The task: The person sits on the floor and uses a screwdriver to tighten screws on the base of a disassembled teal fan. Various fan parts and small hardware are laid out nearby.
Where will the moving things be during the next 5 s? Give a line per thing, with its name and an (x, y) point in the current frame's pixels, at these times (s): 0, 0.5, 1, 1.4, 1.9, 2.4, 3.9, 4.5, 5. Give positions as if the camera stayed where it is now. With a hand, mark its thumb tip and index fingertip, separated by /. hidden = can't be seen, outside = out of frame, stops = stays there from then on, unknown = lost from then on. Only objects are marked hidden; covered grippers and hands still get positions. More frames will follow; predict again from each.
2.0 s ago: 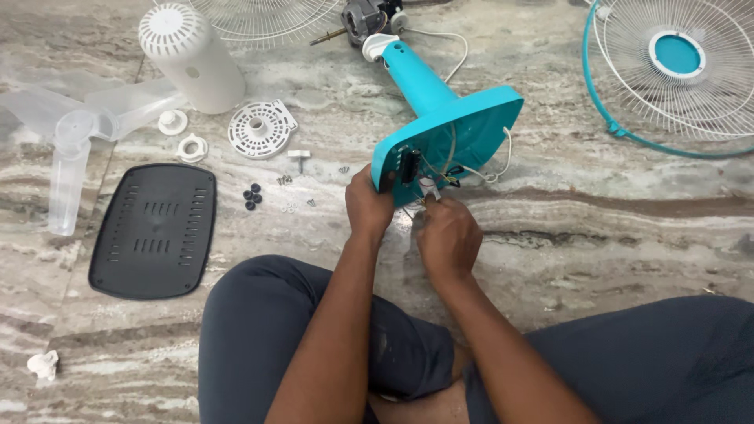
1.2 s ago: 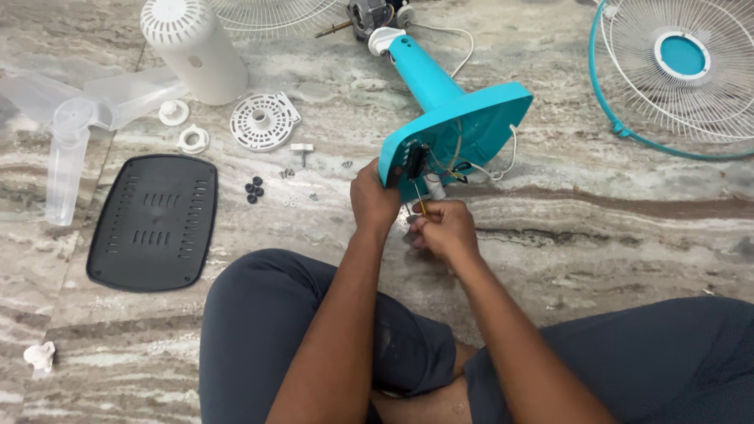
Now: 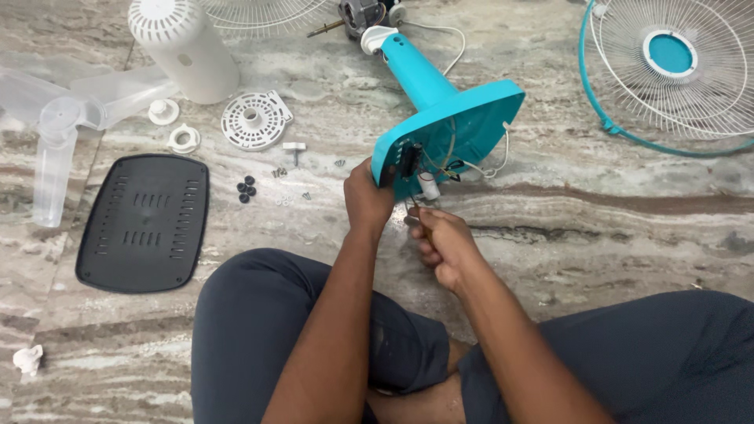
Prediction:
right hand: (424, 212)/(412, 216) (424, 210)/(412, 213) (426, 210)/(413, 211) (427, 210)/(416, 209) (427, 216)/(427, 198) (433, 210)/(432, 192) (420, 204)/(427, 206) (423, 207)/(419, 209) (416, 215)/(428, 205)

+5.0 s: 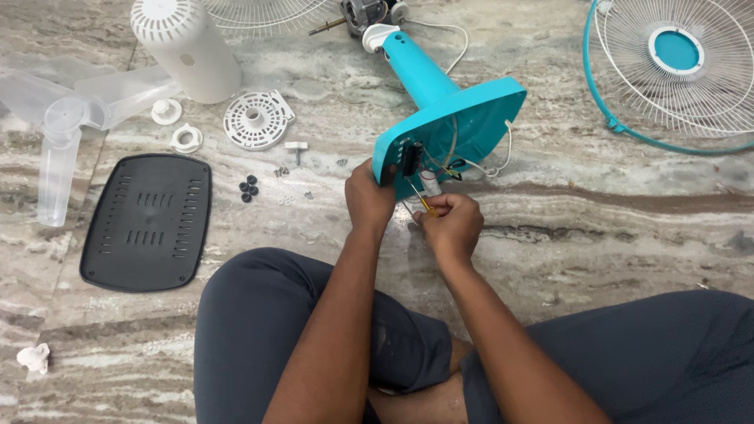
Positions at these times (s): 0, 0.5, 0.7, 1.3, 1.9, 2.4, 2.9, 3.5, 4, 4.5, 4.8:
yellow-handled screwdriver: (425, 204) (422, 191) (431, 201) (434, 213) (424, 225) (434, 221) (433, 219) stops
left hand: (393, 165)/(390, 166) (393, 168)/(390, 168) (394, 167)/(391, 168) (397, 173)/(394, 171) (397, 173)/(388, 179) (408, 187)/(393, 173) (408, 184)/(391, 177) (393, 184)/(397, 184) (391, 188)/(396, 185) (387, 184)/(393, 182) (386, 183)/(395, 181)
right hand: (417, 214)/(429, 204) (420, 190)/(416, 197) (414, 198)/(410, 199) (418, 189)/(418, 189) (416, 225)/(413, 218) (433, 235)/(431, 229) (432, 231)/(431, 227) (431, 227)/(427, 223) (426, 230)/(424, 228) stops

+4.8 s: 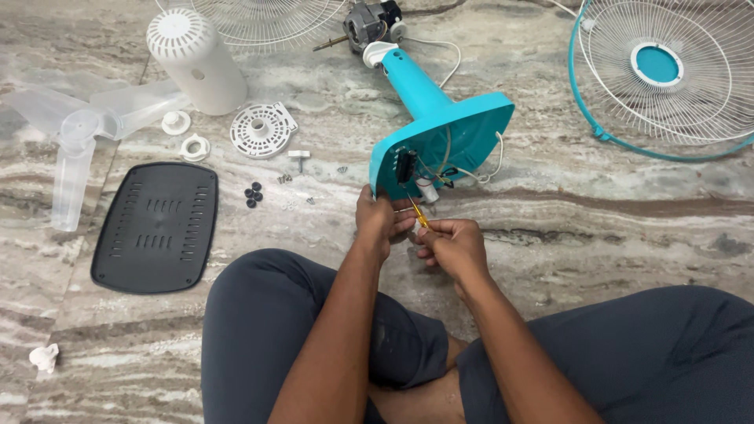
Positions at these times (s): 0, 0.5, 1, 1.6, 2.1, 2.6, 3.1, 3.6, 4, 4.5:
left hand: (382, 186)/(390, 185) (383, 187)/(391, 185) (383, 190)/(391, 183) (422, 197)/(396, 190) (414, 207)/(392, 189) (422, 199)/(394, 186) (411, 209)/(392, 185) (421, 196)/(393, 188) (410, 205)/(390, 185) (402, 180)/(383, 181)
right hand: (420, 231)/(416, 227) (421, 231)/(418, 228) (421, 229)/(416, 229) (417, 225)/(419, 224) (422, 233)/(416, 231) (415, 233)/(432, 223) (420, 224)/(425, 212) (417, 225)/(428, 215) (414, 218)/(415, 208) (410, 223)/(419, 208)

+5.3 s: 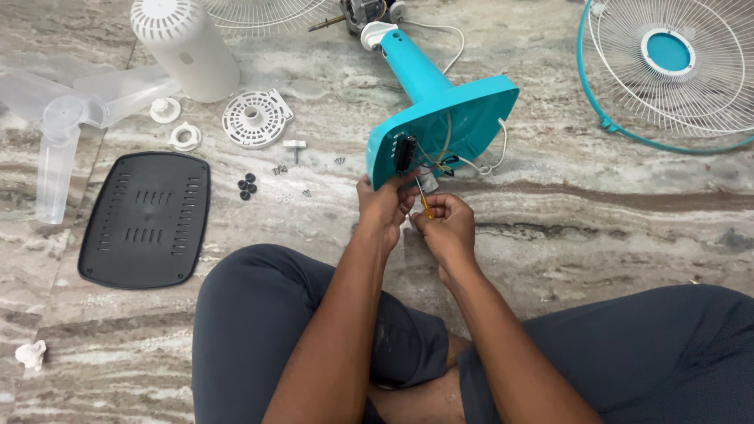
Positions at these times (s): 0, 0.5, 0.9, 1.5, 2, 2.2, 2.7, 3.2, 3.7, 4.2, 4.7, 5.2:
yellow-handled screwdriver: (425, 204) (425, 204) (422, 204) (422, 203) (423, 202) (420, 201) (420, 200) (421, 201) (417, 198) (436, 179) (420, 177) (418, 178)
left hand: (401, 176)/(383, 168) (413, 174)/(382, 172) (401, 173)/(360, 179) (402, 203)/(364, 189) (308, 177)/(312, 171) (308, 179)/(310, 180) (308, 183)/(311, 186) (305, 175)/(312, 178) (347, 160)/(349, 116) (407, 161)/(401, 141) (400, 157)/(397, 137) (394, 156)/(398, 135)
right hand: (413, 217)/(421, 202) (412, 215)/(422, 201) (413, 216)/(419, 202) (412, 215)/(419, 202) (412, 211)/(418, 199) (411, 213)/(418, 201) (410, 212)/(417, 200) (411, 213)/(417, 201) (412, 199)/(416, 200) (427, 197)/(434, 179) (423, 193)/(425, 183) (420, 195)/(422, 185)

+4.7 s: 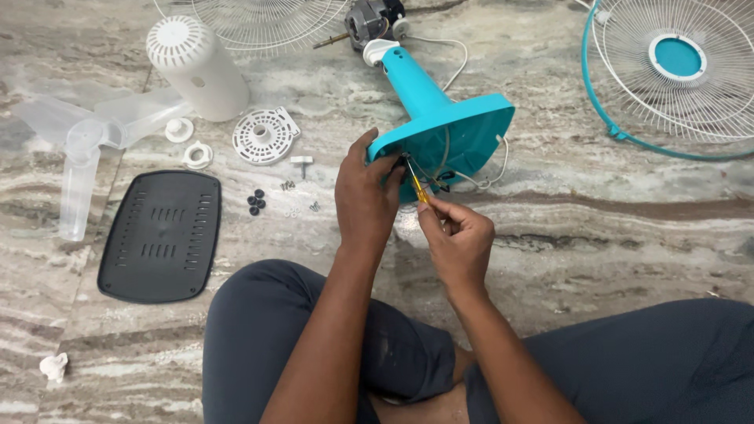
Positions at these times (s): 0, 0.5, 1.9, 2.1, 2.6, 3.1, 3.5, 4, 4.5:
left hand: (399, 172)/(395, 153) (393, 171)/(396, 151) (380, 183)/(399, 158) (382, 182)/(401, 157) (388, 184)/(407, 159) (385, 184)/(401, 159) stops
right hand: (422, 207)/(424, 196) (420, 208)/(422, 198) (438, 184)/(414, 191) (430, 190)/(416, 199) (414, 201)/(426, 187) (431, 188)/(414, 203) (417, 195)/(428, 198) (429, 190)/(412, 204) (414, 194)/(423, 193)

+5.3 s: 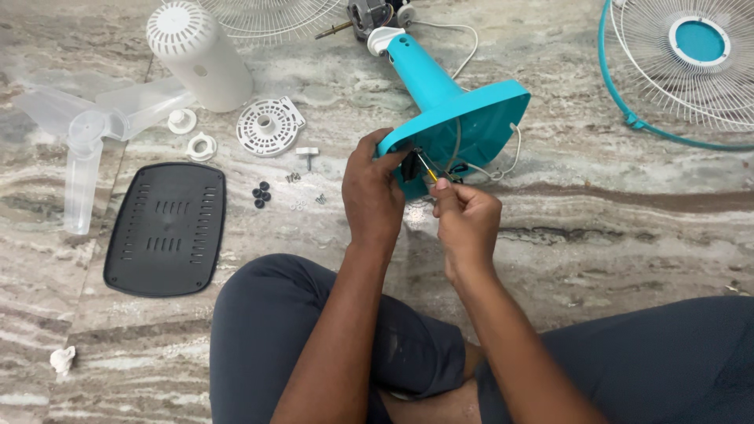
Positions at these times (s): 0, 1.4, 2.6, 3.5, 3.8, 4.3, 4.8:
left hand: (386, 176)/(406, 148) (429, 162)/(417, 175) (396, 173)/(409, 158) (408, 161)/(408, 159) (398, 177)/(409, 157) (404, 172)/(414, 159) (402, 173)/(415, 160)
right hand: (439, 178)/(429, 191) (431, 182)/(446, 161) (438, 189)/(441, 169) (441, 191)/(427, 190) (435, 185)/(431, 176) (432, 188)/(443, 169) (448, 170)/(438, 182)

